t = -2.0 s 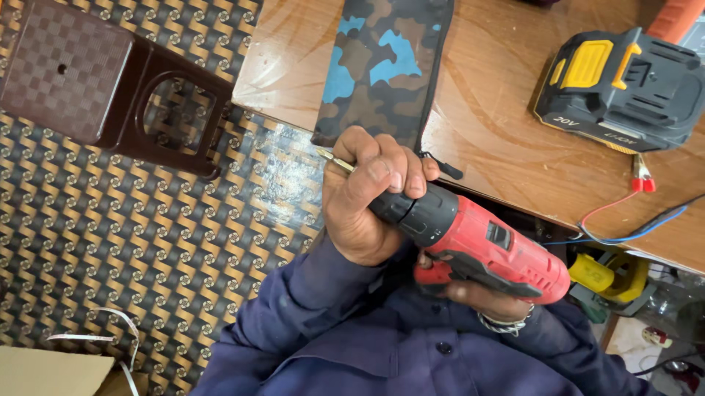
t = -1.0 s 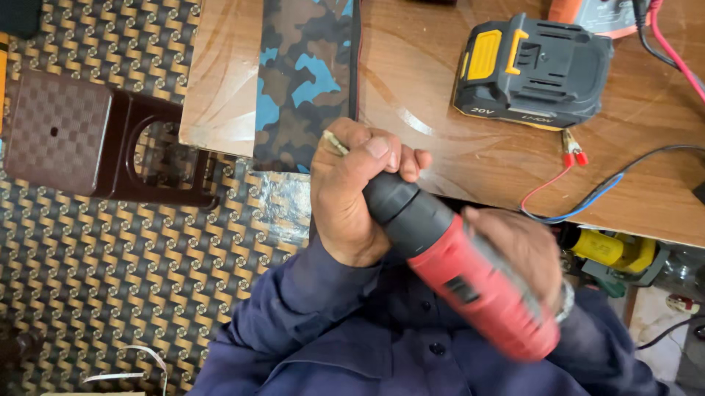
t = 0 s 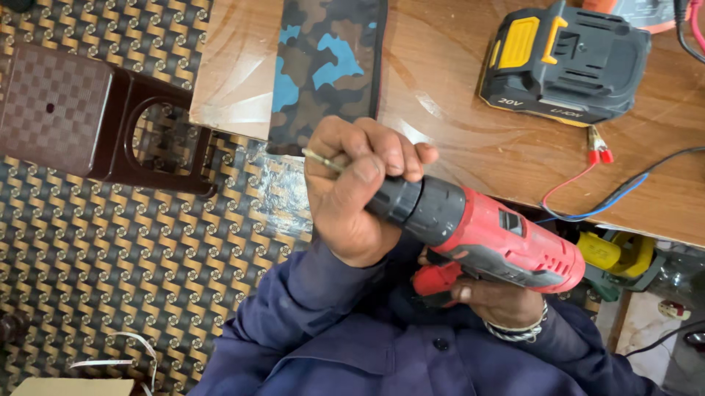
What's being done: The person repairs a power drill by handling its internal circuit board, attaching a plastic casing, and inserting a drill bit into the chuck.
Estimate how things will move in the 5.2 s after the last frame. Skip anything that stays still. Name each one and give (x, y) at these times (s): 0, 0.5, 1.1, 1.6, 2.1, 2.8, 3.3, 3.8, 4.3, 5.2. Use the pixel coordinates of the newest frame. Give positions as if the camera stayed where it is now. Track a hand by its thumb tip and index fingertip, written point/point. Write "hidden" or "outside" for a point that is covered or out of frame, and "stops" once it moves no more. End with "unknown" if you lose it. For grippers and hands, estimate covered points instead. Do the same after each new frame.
red and grey cordless drill with bit: (479, 236) (463, 225) (442, 215) (456, 222) (461, 227) (462, 246) (495, 229) (483, 236) (475, 229) (481, 239)
left hand: (369, 163)/(366, 165) (350, 159)/(354, 171) (337, 139)/(339, 162) (347, 148)/(343, 177) (366, 164)/(354, 183) (368, 137)/(354, 161) (343, 176)/(366, 166) (370, 139)/(383, 177) (346, 143)/(376, 176) (382, 183)/(380, 191)
right hand: (458, 289)/(445, 235) (458, 286)/(429, 219) (448, 270)/(422, 210) (446, 280)/(426, 217) (462, 285)/(432, 220) (443, 277)/(442, 223) (464, 287)/(441, 225) (450, 283)/(438, 229) (459, 283)/(441, 228) (455, 289)/(436, 234)

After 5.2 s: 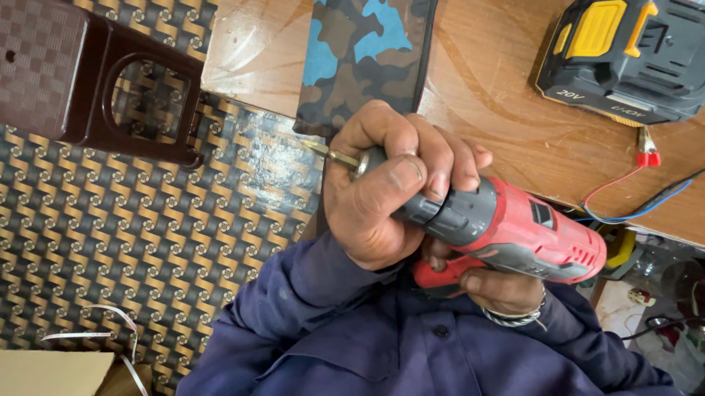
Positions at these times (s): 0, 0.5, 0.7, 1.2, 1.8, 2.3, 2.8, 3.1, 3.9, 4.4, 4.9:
red and grey cordless drill with bit: (504, 231) (498, 208) (532, 177) (557, 226) (465, 210) (461, 269) (519, 282) (526, 375) outside outside outside
left hand: (408, 165)/(402, 175) (401, 130)/(416, 144) (444, 137)/(447, 118) (494, 226)/(499, 187) (353, 200)/(383, 177) (366, 284)/(391, 259) (416, 271)/(439, 235) (421, 357)/(424, 334) outside outside outside
right hand: (465, 282)/(446, 223) (486, 267)/(451, 206) (544, 241)/(470, 181) (535, 286)/(484, 230) (477, 271)/(436, 224) (461, 325)/(431, 287) (507, 315)/(481, 249) (511, 394)/(486, 318) outside/(458, 367) outside/(457, 330) outside/(452, 390)

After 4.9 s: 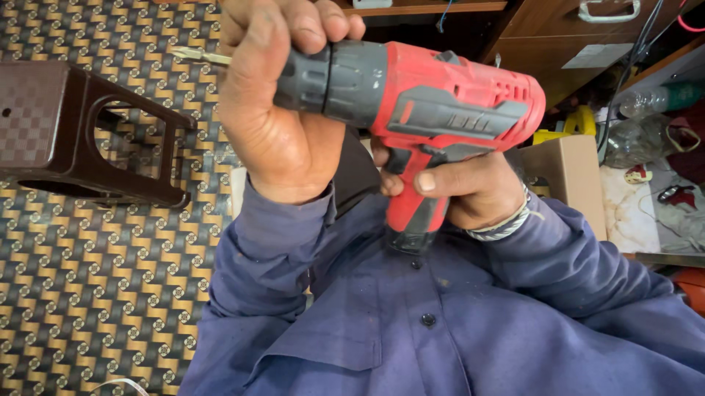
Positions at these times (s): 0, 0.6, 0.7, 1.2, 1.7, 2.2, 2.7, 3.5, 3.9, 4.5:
red and grey cordless drill with bit: (424, 101) (421, 141) (428, 142) (419, 101) (421, 115) (432, 124) (425, 129) (431, 126) (430, 109) (435, 131)
left hand: (267, 27)/(289, 65) (215, 92)/(259, 97) (223, 80)/(263, 90) (246, 22)/(274, 53) (275, 37)/(292, 63) (284, 73)/(291, 73) (251, 57)/(272, 71) (269, 43)/(287, 55) (277, 56)/(285, 50) (271, 61)/(289, 66)
right hand: (424, 182)/(394, 125) (416, 215)/(401, 137) (402, 221)/(391, 173) (412, 181)/(399, 112) (423, 190)/(394, 131) (440, 187)/(402, 133) (414, 203)/(397, 129) (433, 192)/(403, 129) (438, 162)/(409, 117) (424, 207)/(402, 136)

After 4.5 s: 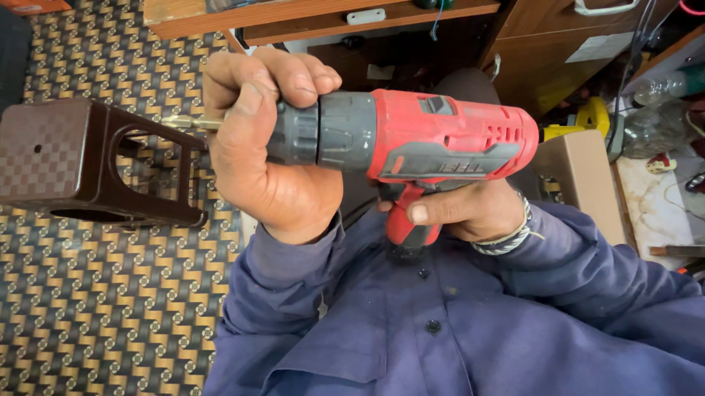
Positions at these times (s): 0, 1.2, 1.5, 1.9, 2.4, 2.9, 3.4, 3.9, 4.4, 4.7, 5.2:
red and grey cordless drill with bit: (416, 143) (426, 141) (431, 149) (433, 153) (441, 155) (438, 155) (444, 154) (440, 140) (443, 148) (439, 131) (448, 115)
left hand: (253, 92)/(271, 95) (272, 99)/(284, 99) (255, 112)/(275, 111) (277, 102)/(286, 102) (303, 110)/(301, 109) (291, 103)/(292, 102) (311, 112)/(304, 112) (306, 107)/(304, 105) (306, 92)/(310, 96) (287, 54)/(312, 79) (268, 46)/(317, 65)
right hand: (415, 216)/(390, 149) (426, 218)/(396, 160) (425, 226)/(393, 159) (436, 223)/(402, 164) (446, 226)/(398, 174) (429, 227)/(400, 153) (433, 224)/(406, 164) (449, 190)/(415, 142) (438, 219)/(401, 160) (434, 200)/(408, 143) (437, 175)/(418, 131)

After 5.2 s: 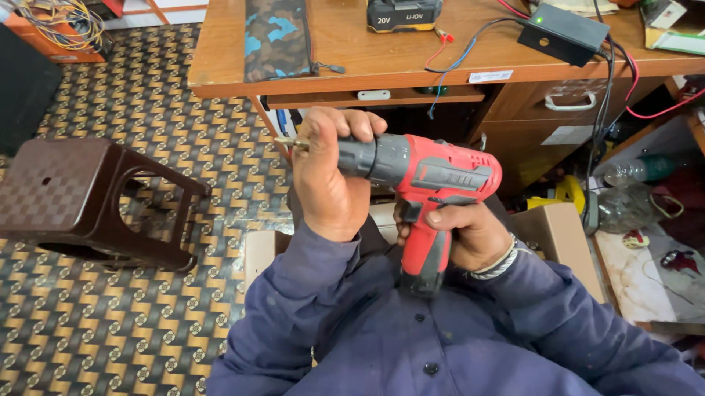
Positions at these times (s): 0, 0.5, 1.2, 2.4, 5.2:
red and grey cordless drill with bit: (433, 174) (431, 188) (455, 194) (619, 136) hidden
left hand: (304, 118)/(335, 133) (307, 113)/(338, 129) (294, 142)/(382, 152) (494, 224)/(488, 185) unknown
right hand: (426, 223)/(410, 188) (412, 234)/(403, 197) (451, 241)/(424, 193) (587, 162)/(564, 126) unknown

